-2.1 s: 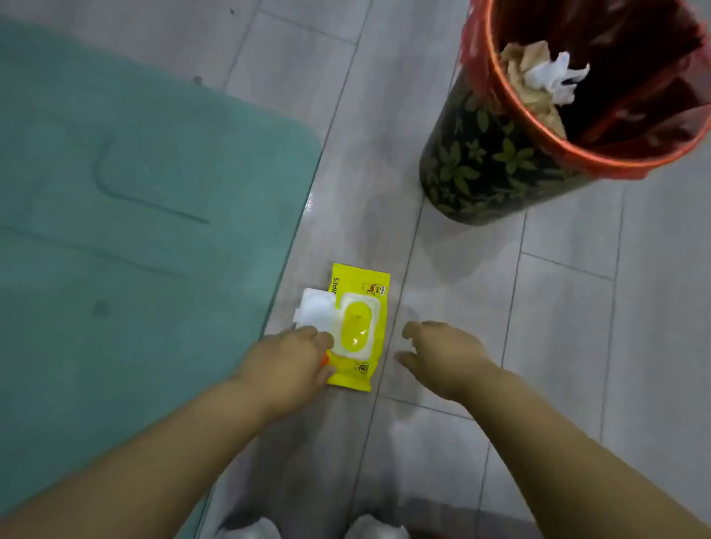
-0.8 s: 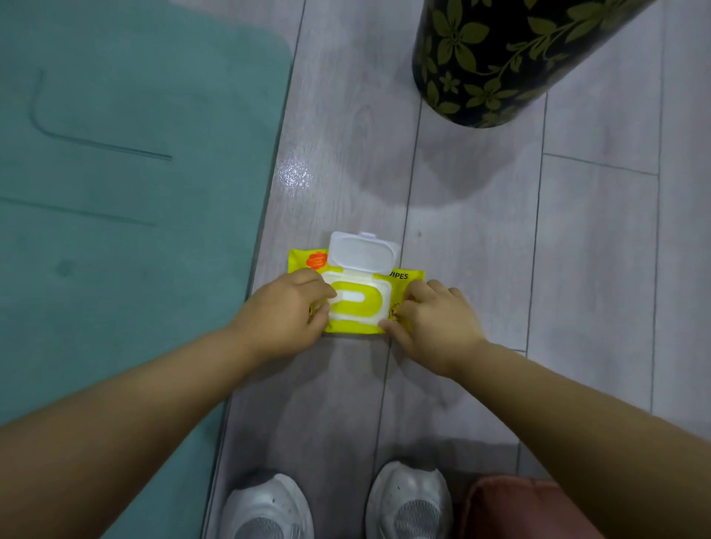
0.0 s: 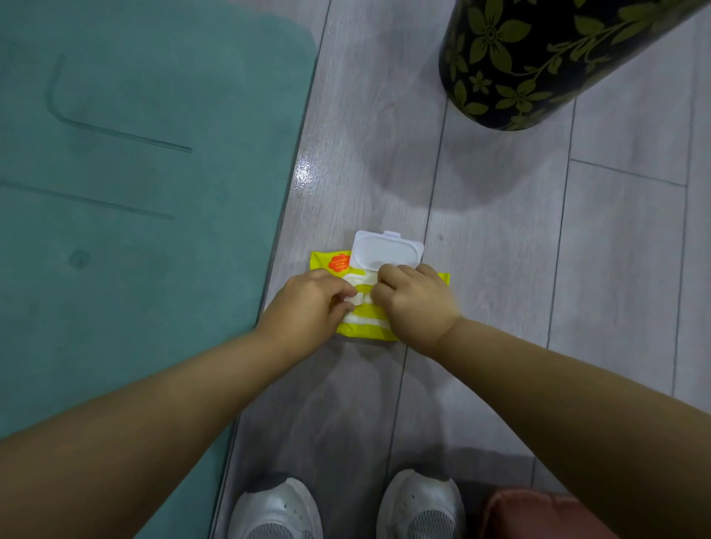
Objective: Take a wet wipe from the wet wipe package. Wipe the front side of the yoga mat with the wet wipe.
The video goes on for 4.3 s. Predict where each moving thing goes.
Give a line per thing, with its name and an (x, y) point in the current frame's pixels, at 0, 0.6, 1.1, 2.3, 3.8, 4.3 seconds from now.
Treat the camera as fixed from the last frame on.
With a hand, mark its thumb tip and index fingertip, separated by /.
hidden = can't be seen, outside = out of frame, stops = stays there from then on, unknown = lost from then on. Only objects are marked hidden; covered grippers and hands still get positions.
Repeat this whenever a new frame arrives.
yellow wet wipe package: (370, 300) (373, 298) (374, 296) (372, 291) (455, 180) (469, 173)
white wet wipe: hidden (384, 287) (436, 273) (390, 281) hidden hidden
left hand: (348, 304)/(351, 291) (341, 302)/(346, 291) (344, 294)/(347, 282) (343, 299)/(350, 287) (421, 201)/(439, 185) (387, 264)/(393, 257)
right hand: (390, 295)/(390, 303) (399, 268)/(399, 275) (402, 266)/(404, 270) (384, 278)/(384, 280) (472, 266)/(485, 265) (493, 230)/(534, 272)

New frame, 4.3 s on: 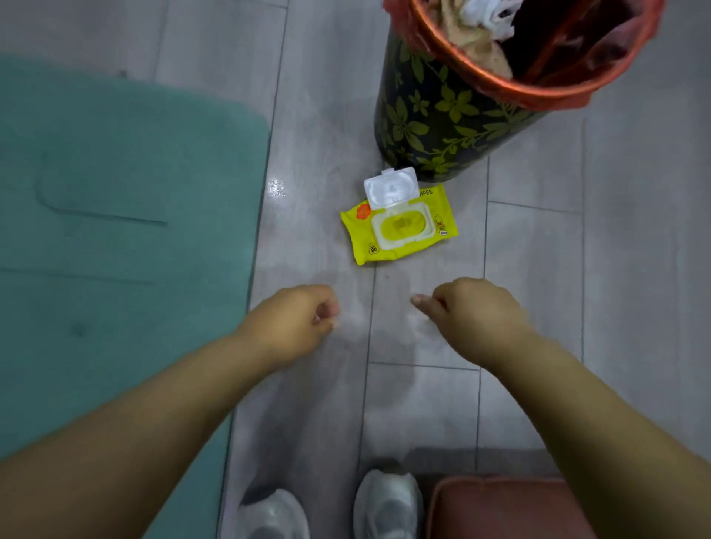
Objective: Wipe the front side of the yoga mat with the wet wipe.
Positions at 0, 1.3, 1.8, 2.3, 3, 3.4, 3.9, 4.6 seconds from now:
green yoga mat: (122, 244) (122, 244) (122, 244) (122, 244) (122, 244) (122, 244) outside outside

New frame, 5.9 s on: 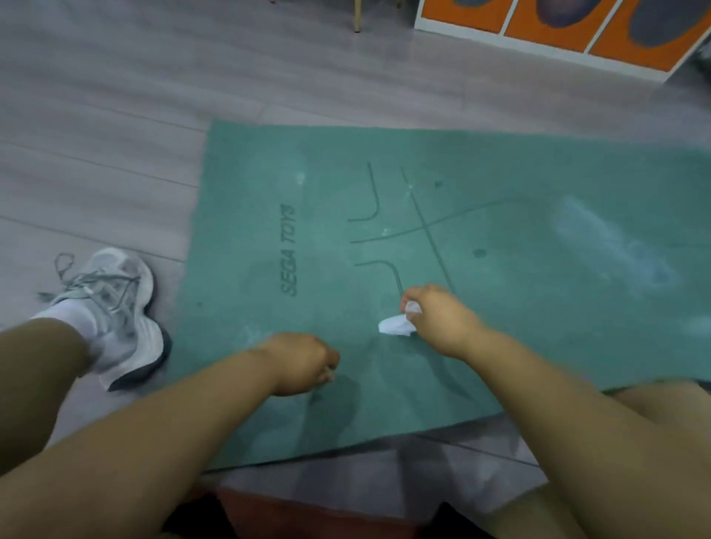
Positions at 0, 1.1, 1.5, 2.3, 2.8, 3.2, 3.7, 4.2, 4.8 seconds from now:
white wet wipe: (400, 321) (315, 276) (306, 250) (211, 298) (216, 361) (227, 342) (277, 336) (339, 335) (336, 355)
green yoga mat: (489, 267) (489, 267) (489, 267) (489, 267) (489, 267) (489, 267) (489, 267) (489, 267) (361, 270)
left hand: (334, 368)/(333, 360) (220, 313)/(212, 306) (220, 329)/(210, 299) (213, 325)/(208, 289) (207, 329)/(208, 290) (206, 319)/(213, 297) (205, 321)/(212, 299) (219, 357)/(214, 326) (215, 348)/(206, 347)
right hand: (408, 312)/(402, 307) (322, 287)/(319, 287) (311, 247)/(305, 249) (216, 297)/(208, 290) (228, 351)/(226, 346) (228, 340)/(224, 338) (278, 334)/(279, 324) (337, 342)/(338, 324) (331, 363)/(333, 346)

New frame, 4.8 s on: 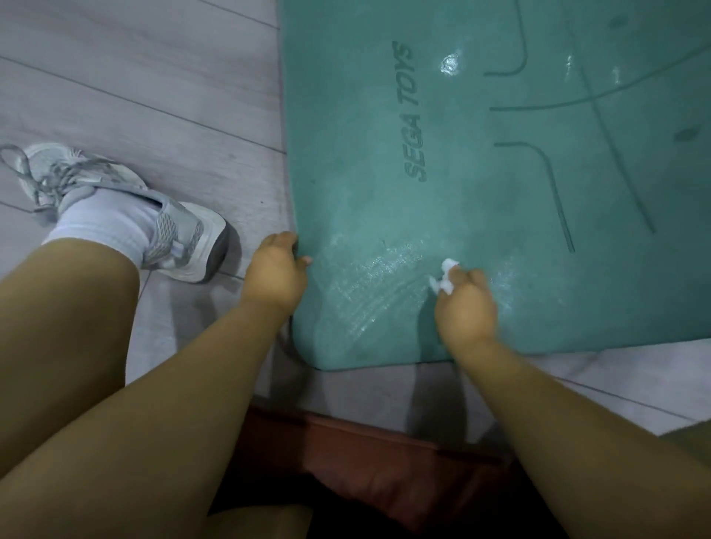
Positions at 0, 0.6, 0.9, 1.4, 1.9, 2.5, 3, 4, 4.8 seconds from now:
white wet wipe: (444, 277) (469, 274) (399, 323) (344, 365) (399, 309) (330, 310) (317, 279) (376, 140) (352, 152)
green yoga mat: (505, 172) (499, 175) (499, 170) (477, 163) (474, 168) stops
left hand: (303, 258)/(292, 256) (319, 259)/(285, 224) (323, 270)/(288, 207) (249, 266)/(250, 223) (252, 281)/(246, 270) (298, 282)/(292, 232) (297, 265)/(286, 223) (287, 228)/(277, 193) (291, 221)/(273, 191)
right hand: (441, 286)/(439, 265) (475, 281)/(476, 261) (408, 337)/(401, 325) (350, 371)/(343, 350) (405, 319)/(398, 297) (343, 311)/(332, 302) (326, 275)/(314, 268) (373, 151)/(367, 136) (347, 157)/(332, 147)

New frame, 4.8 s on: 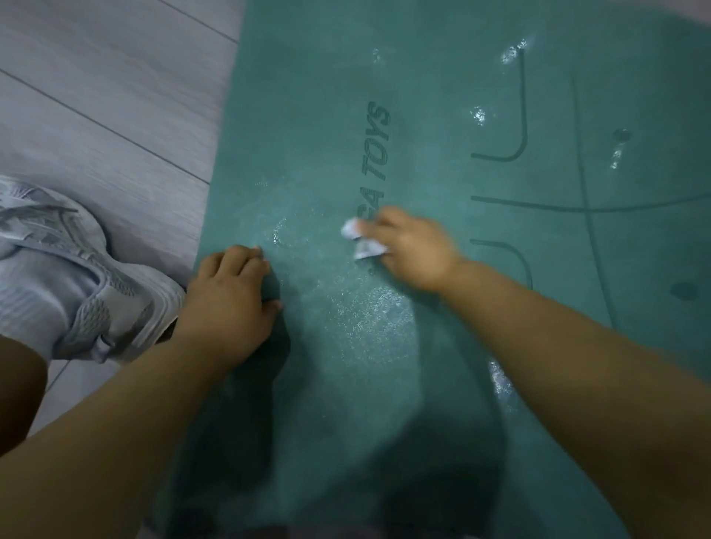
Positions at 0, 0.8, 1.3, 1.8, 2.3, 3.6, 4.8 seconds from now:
white wet wipe: (362, 238) (541, 247) (570, 303) (590, 358) (540, 421) (626, 482) (613, 513)
green yoga mat: (489, 233) (489, 233) (489, 233) (489, 233) (489, 233) (489, 233) (628, 237)
left hand: (272, 308)/(260, 266) (359, 315)/(337, 256) (358, 315)/(335, 256) (374, 404)/(363, 337) (380, 418)/(366, 347) (437, 521)/(469, 457) (460, 459)/(506, 439)
right hand: (355, 245)/(340, 227) (545, 257)/(549, 238) (566, 316)/(573, 294) (606, 382)/(604, 350) (546, 435)/(528, 404) (655, 514)/(629, 473) (629, 531)/(602, 457)

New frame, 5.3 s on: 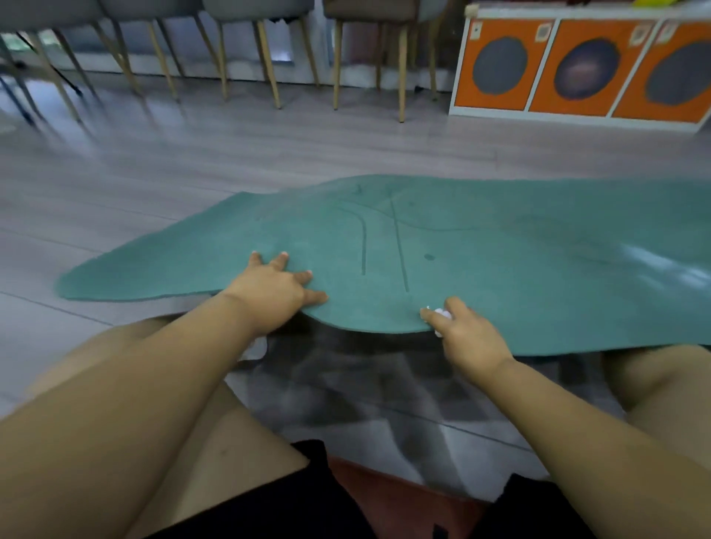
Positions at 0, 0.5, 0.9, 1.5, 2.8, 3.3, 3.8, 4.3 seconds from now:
white wet wipe: (441, 319) (421, 372) (431, 371) (400, 269) (395, 292) (402, 309) (424, 324) (437, 344)
green yoga mat: (455, 256) (434, 271) (420, 276) (379, 290) stops
left hand: (295, 292)/(329, 289) (290, 386)/(301, 377) (331, 355)/(337, 348) (318, 318)/(307, 297) (321, 320)/(311, 300) (321, 320)/(311, 299) (323, 321)/(319, 313) (331, 385)/(330, 347)
right hand: (453, 351)/(432, 329) (422, 371)/(402, 361) (413, 376)/(425, 382) (400, 265)/(402, 270) (395, 294)/(392, 296) (402, 312)/(399, 312) (423, 330)/(422, 328) (439, 351)/(437, 347)

